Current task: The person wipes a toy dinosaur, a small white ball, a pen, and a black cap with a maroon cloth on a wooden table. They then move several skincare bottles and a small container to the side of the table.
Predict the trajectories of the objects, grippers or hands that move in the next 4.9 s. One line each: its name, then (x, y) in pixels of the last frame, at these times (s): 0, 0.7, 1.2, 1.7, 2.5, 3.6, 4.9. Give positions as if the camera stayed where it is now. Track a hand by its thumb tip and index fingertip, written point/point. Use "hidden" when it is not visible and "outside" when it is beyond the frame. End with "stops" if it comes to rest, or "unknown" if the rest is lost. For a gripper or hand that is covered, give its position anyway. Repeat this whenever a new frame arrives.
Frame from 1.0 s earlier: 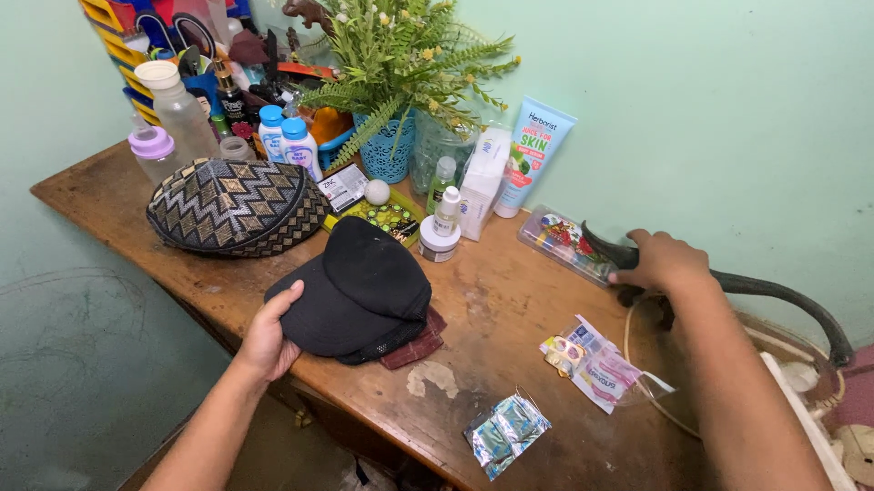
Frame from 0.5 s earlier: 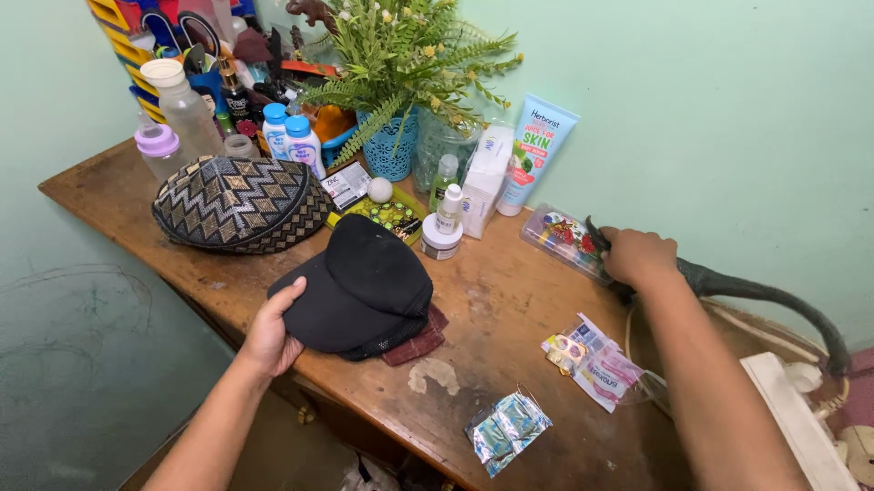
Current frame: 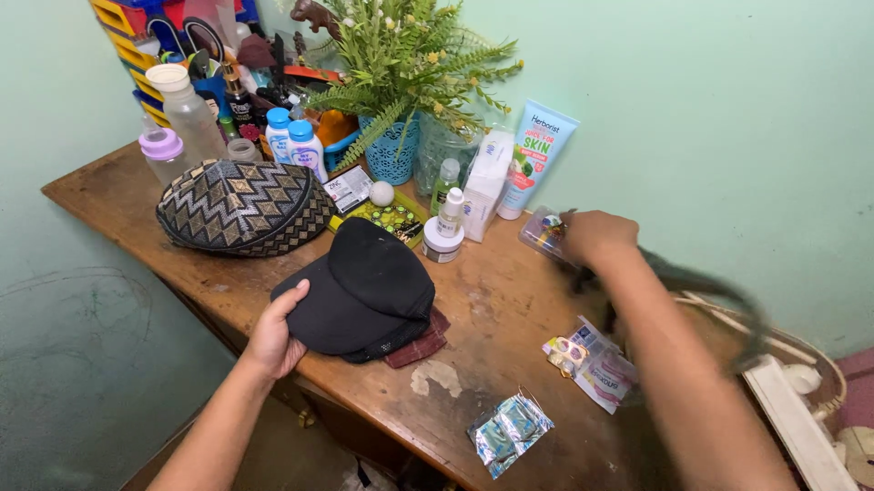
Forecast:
black cap: (361, 293) (360, 291) (360, 292) (360, 290) (360, 292) (506, 301) (550, 252)
dark green toy dinosaur: (653, 271) (620, 264) (637, 271) (636, 285) (646, 306) (681, 332) (681, 332)
clear plastic case with colorful print: (549, 235) (549, 235) (549, 235) (548, 233) (620, 259) (669, 288) (652, 282)
left hand: (309, 283)/(319, 275) (310, 282)/(318, 275) (308, 281)/(320, 274) (308, 283)/(319, 275) (305, 280)/(316, 275) (462, 295)/(454, 284) (520, 257)/(506, 229)
right hand: (567, 239)/(566, 222) (544, 242)/(547, 222) (568, 244)/(561, 229) (550, 244)/(544, 220) (551, 259)/(547, 243) (592, 284)/(590, 269) (571, 239)/(605, 219)

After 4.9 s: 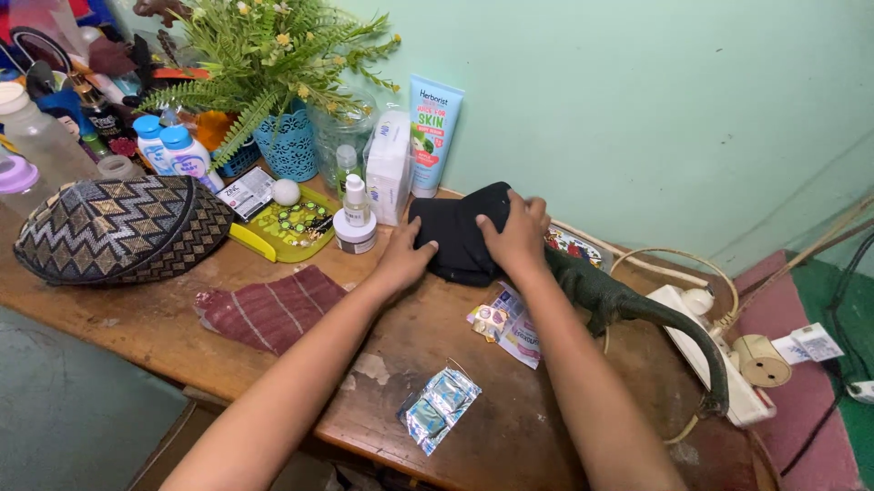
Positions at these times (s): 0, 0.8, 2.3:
left hand: (435, 244)/(419, 218) (436, 246)/(417, 221) (249, 241)/(251, 220)
right hand: (480, 218)/(510, 193) (449, 248)/(467, 210) (371, 246)/(383, 245)

